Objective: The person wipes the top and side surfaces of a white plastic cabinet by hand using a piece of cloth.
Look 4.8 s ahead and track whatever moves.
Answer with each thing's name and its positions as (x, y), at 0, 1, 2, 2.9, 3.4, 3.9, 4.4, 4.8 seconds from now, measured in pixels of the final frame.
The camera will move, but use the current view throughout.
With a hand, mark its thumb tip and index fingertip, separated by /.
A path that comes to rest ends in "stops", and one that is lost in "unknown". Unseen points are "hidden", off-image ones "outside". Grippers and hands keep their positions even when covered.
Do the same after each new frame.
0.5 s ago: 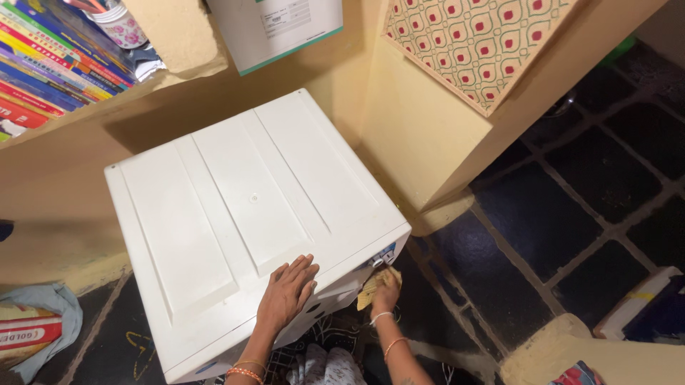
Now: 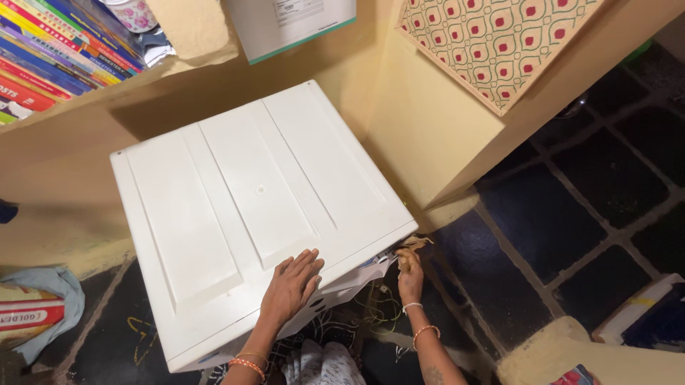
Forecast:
yellow cleaning cloth: (410, 248) (369, 281) (331, 285) (223, 364) (290, 326) (257, 346) (197, 329) (173, 324)
left hand: (319, 278)/(321, 262) (319, 276)/(321, 260) (259, 314)/(256, 281) (219, 324)/(228, 293) (221, 328)/(229, 297) (221, 326)/(228, 296) (170, 310)/(180, 293) (161, 353)/(162, 330)
right hand: (403, 255)/(399, 251) (373, 272)/(380, 266) (313, 295)/(325, 288) (215, 363)/(223, 354) (280, 329)/(286, 324) (247, 349)/(250, 343) (190, 348)/(177, 339) (154, 332)/(168, 308)

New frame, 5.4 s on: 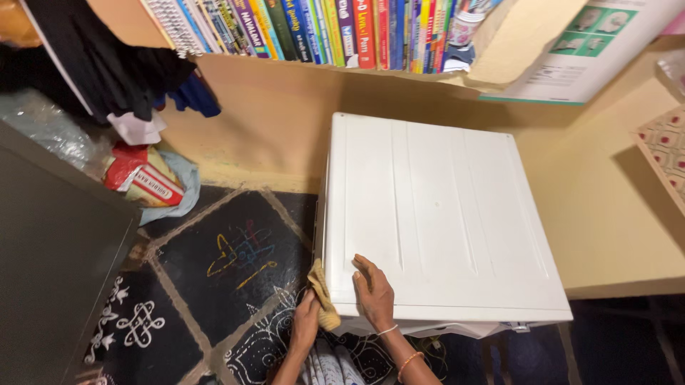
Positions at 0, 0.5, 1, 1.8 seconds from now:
yellow cleaning cloth: (323, 294) (333, 269) (327, 279) (318, 251)
left hand: (317, 293)/(320, 279) (330, 259)/(322, 253) (322, 271)/(333, 281) (319, 251)/(328, 258)
right hand: (355, 275)/(357, 259) (353, 275)/(351, 264) (342, 264)/(357, 244) (326, 254)/(338, 238)

